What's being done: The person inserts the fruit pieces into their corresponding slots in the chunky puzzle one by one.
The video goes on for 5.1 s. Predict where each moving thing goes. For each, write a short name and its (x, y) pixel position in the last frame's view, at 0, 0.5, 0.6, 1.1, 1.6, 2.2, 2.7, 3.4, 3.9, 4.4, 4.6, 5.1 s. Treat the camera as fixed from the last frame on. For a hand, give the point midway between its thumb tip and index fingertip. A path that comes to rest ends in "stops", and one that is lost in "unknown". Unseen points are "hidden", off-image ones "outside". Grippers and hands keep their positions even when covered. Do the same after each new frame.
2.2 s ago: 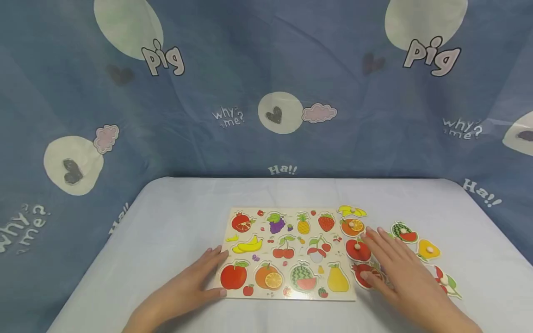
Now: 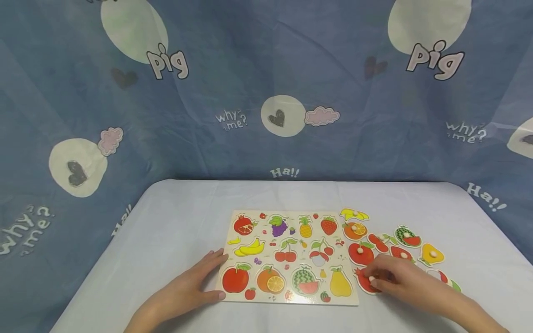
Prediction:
red pomegranate puzzle piece: (371, 280) (371, 280) (371, 280) (372, 280) (370, 273) (360, 267) (350, 257) (337, 249) (329, 243) (314, 235) (309, 231) (296, 224)
right hand: (357, 279) (359, 281) (359, 281) (360, 281) (360, 274) (352, 269) (343, 260) (330, 252) (322, 245) (307, 237) (302, 234) (288, 226)

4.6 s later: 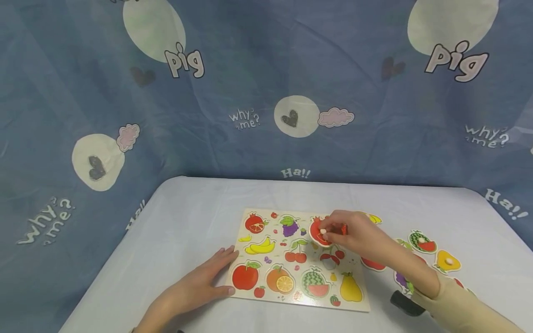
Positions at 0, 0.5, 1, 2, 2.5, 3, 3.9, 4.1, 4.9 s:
red pomegranate puzzle piece: (321, 232) (308, 225) (297, 221) (279, 217) (268, 215) (260, 217) (253, 223) stops
right hand: (314, 235) (299, 227) (288, 222) (271, 216) (260, 214) (252, 215) (244, 222) stops

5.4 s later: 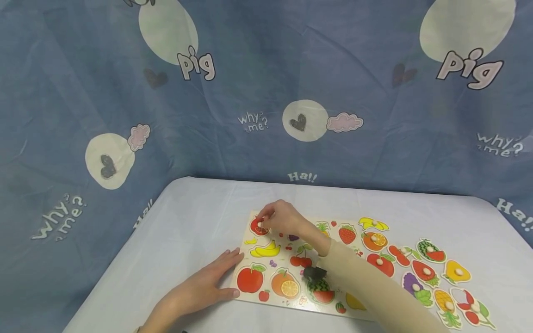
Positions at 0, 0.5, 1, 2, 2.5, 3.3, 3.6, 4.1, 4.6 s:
right hand: (252, 222) (257, 218) (265, 226) (298, 238) (326, 244) (369, 253) (380, 260) (398, 280) (404, 288)

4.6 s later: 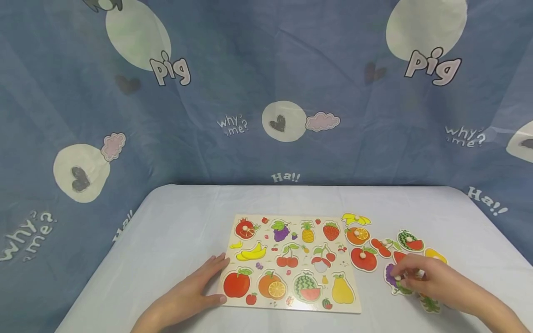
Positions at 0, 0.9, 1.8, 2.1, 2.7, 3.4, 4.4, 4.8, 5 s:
purple grape puzzle piece: (398, 278) (398, 279) (391, 278) (387, 277) (379, 276) (367, 269) (347, 255) (337, 250) (333, 247)
right hand: (386, 279) (384, 280) (380, 278) (376, 277) (369, 276) (358, 269) (339, 256) (330, 252) (325, 250)

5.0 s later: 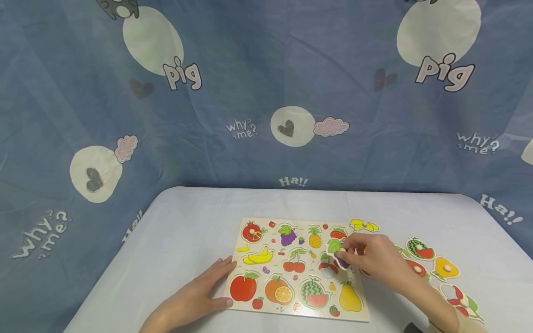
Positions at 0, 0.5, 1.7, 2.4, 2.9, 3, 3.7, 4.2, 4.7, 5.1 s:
purple grape puzzle piece: (341, 253) (329, 246) (301, 236) (290, 234) stops
right hand: (332, 255) (321, 248) (294, 236) (283, 233) (279, 234) (278, 234) (279, 236) (279, 237) (279, 234) (279, 229)

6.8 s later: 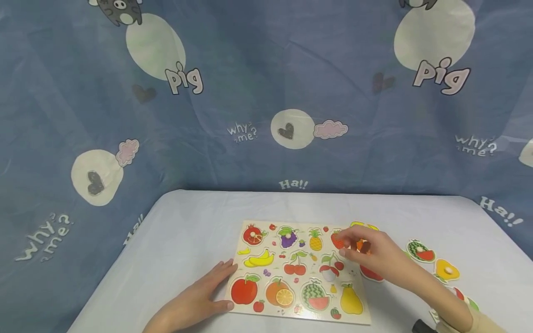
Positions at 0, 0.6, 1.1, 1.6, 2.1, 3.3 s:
right hand: (329, 245) (356, 256) (377, 265) (392, 279) (416, 289) (430, 303)

